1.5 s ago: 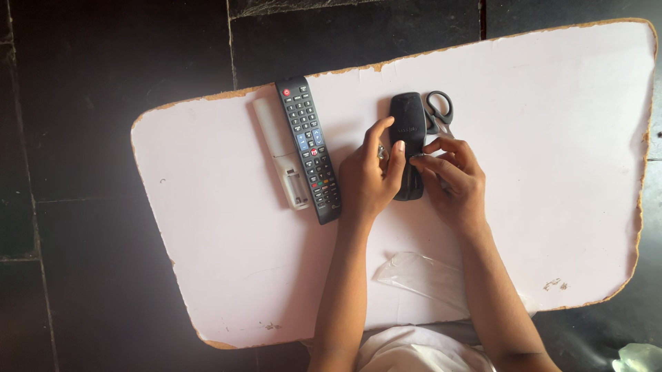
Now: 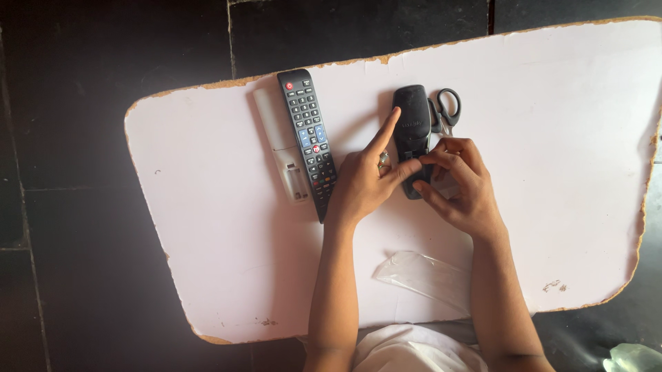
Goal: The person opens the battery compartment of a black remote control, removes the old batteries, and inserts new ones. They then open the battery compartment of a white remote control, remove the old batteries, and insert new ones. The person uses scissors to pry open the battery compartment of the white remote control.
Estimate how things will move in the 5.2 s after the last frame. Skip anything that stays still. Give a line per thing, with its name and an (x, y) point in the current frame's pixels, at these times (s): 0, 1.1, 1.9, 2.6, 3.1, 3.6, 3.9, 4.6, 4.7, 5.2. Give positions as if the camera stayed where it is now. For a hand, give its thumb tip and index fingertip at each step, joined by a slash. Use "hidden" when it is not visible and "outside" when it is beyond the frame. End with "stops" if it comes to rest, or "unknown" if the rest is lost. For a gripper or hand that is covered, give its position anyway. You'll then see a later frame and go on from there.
black battery cover: (418, 172) (408, 172) (404, 169) (410, 214) stops
curved black remote: (413, 141) (411, 141) (410, 141) (412, 146) (410, 151) (410, 151) (410, 151) (410, 151) (410, 151) (461, 158)
long black remote with colored buttons: (311, 146) (311, 146) (311, 146) (311, 146) (311, 146) (311, 146) (311, 146) (332, 145) (333, 146) (375, 135)
white remote: (281, 146) (281, 146) (281, 146) (281, 146) (281, 146) (281, 146) (281, 146) (291, 141) (294, 143) (308, 146)
clear plastic sleeve: (429, 280) (429, 280) (429, 280) (429, 280) (429, 280) (439, 252) (460, 167) (533, 160) stops
left hand: (418, 167)/(394, 105) (413, 164)/(389, 103) (398, 154)/(390, 107) (404, 148)/(389, 104) (437, 262)/(432, 220) (399, 228)/(401, 229) (349, 177)/(335, 161) (317, 162)/(277, 146) (318, 161)/(280, 147) (332, 162)/(297, 152)
right hand: (416, 185)/(424, 157) (410, 202)/(441, 134) (412, 202)/(444, 160) (503, 163)/(516, 156) (515, 148)/(520, 151) (423, 218)/(425, 195) (486, 173)/(489, 165) (348, 198)/(354, 164) (346, 199)/(354, 162) (379, 186)/(394, 155)

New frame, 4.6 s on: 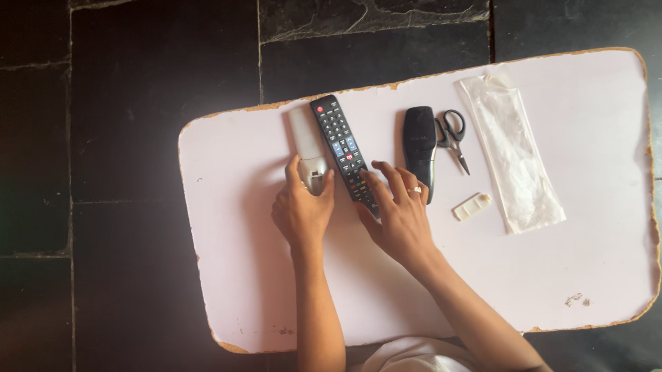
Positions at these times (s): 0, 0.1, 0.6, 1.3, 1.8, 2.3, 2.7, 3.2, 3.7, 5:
curved black remote: (420, 151) (420, 151) (461, 158) (463, 158) (465, 152) (460, 148) stops
long black remote with colored buttons: (346, 155) (347, 156) (385, 146) (394, 153) (410, 157) (417, 158) (446, 141) (439, 135) stops
white remote: (309, 153) (312, 154) (325, 157) (365, 160) (372, 161) (388, 165) (388, 157) stops
gray battery: hidden hidden hidden hidden hidden hidden hidden (380, 202) (424, 198) (405, 194)
left hand: (332, 173)/(296, 158) (333, 172)/(299, 159) (346, 172)/(314, 164) (387, 180)/(351, 160) (404, 185)/(355, 161) (411, 192)/(375, 163) (359, 193)/(355, 150) (352, 198)/(375, 154) (372, 183)/(372, 173) (377, 199)/(377, 164)
right hand: (360, 205)/(366, 172) (358, 206)/(365, 170) (389, 195)/(403, 164) (398, 206)/(413, 169) (444, 196)/(445, 184) (418, 218)/(423, 183) (439, 190)/(445, 168) (389, 205)/(393, 193) (429, 204)/(438, 199) (413, 196)/(415, 188)

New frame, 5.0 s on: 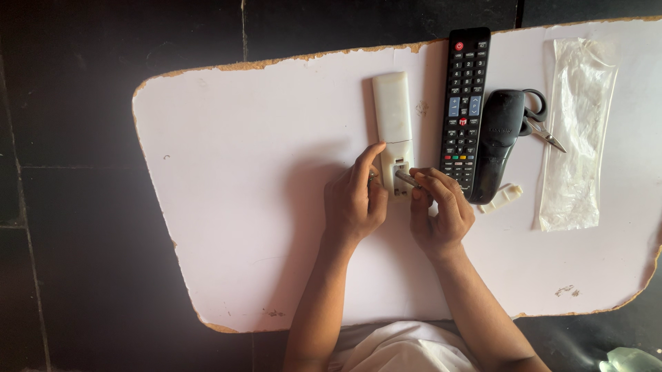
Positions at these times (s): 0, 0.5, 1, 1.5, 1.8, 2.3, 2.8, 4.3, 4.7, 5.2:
gray battery: (409, 180) (403, 181) (393, 179) (391, 180) (390, 180) (390, 180) (391, 180) hidden hidden hidden
left hand: (375, 182)/(378, 142) (371, 181)/(378, 140) (372, 181)/(379, 140) (371, 178)/(377, 134) (372, 178)/(378, 131) (375, 176)/(380, 130) (380, 175)/(381, 130) (412, 188)/(391, 161) (410, 188)/(405, 180) (408, 193)/(405, 187)
right hand: (417, 182)/(421, 174) (408, 180)/(417, 176) (410, 178)/(398, 167) (415, 175)/(396, 164) (414, 177)/(395, 163) (414, 171)/(396, 161) (414, 176)/(392, 164) (425, 197)/(440, 192) (440, 206)/(451, 192) (431, 194)/(448, 178)

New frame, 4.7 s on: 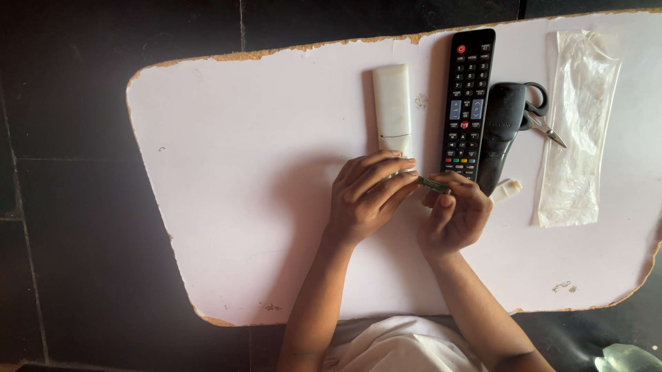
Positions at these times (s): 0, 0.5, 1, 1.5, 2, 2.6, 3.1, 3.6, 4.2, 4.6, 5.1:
green battery: (433, 185) (433, 182) (431, 175) (430, 176) (445, 177) (443, 177) (436, 181) (426, 185) stops
left hand: (416, 183)/(411, 175) (413, 188)/(410, 181) (413, 184)/(412, 178) (409, 185)/(407, 181) (406, 186)/(408, 186) (416, 197)/(410, 196) (413, 191)/(414, 188) (410, 194)/(400, 197) (397, 192)/(384, 206) (391, 202)/(384, 208) (387, 204)/(377, 213)
right hand: (446, 201)/(457, 188) (436, 189)/(455, 172) (428, 181)/(450, 159) (425, 189)/(454, 181) (438, 187)/(463, 184) (438, 186)/(468, 178) (430, 192)/(455, 174) (420, 192)/(448, 181) (422, 191)/(448, 186) (429, 191)/(454, 184) (428, 190)/(452, 183)

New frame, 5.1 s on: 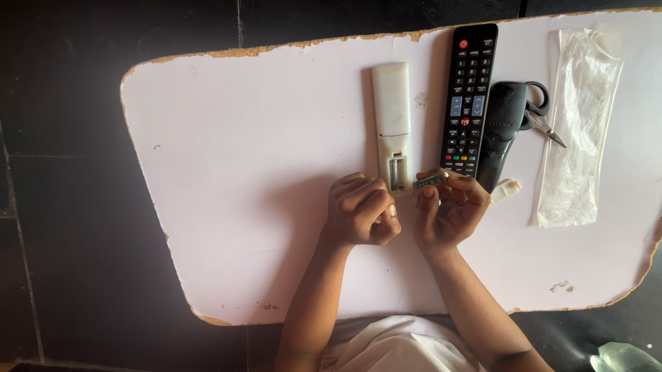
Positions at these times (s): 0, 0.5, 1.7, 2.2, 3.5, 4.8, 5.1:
green battery: (430, 181) (431, 181) (401, 174) stops
left hand: (387, 203)/(377, 212) (396, 213)/(407, 206) (380, 154)/(381, 144) (386, 157)/(387, 136) (396, 158)/(386, 133) (389, 161)/(395, 132) (386, 157)/(394, 131)
right hand: (428, 188)/(452, 181) (430, 189)/(454, 182) (400, 180)/(407, 179) (397, 179)/(402, 181) (398, 180)/(400, 185) (407, 190)/(411, 199) (405, 187)/(407, 196)

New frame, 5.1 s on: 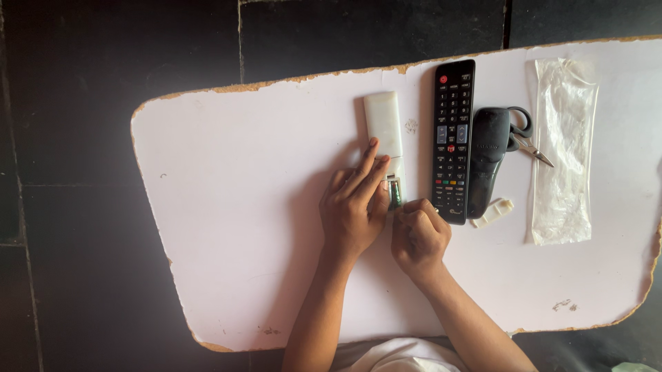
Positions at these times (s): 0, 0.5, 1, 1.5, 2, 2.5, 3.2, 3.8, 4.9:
black-handled scissors: (523, 137) (523, 137) (523, 137) (523, 137) (523, 137) (539, 140) (536, 193) (470, 201) (432, 206)
left hand: (380, 181)/(387, 158) (389, 184)/(384, 156) (389, 193)/(385, 153) (391, 188)/(383, 153) (392, 204)/(384, 159) (393, 201)/(385, 160) (397, 197)/(387, 156) stops
right hand: (400, 210)/(402, 218) (399, 212)/(405, 219) (407, 212)/(410, 213) (406, 220)/(413, 225) (528, 167)/(559, 131) (557, 162)/(553, 153) (507, 193)/(523, 182) (447, 198)/(451, 189) (419, 197)/(425, 190)

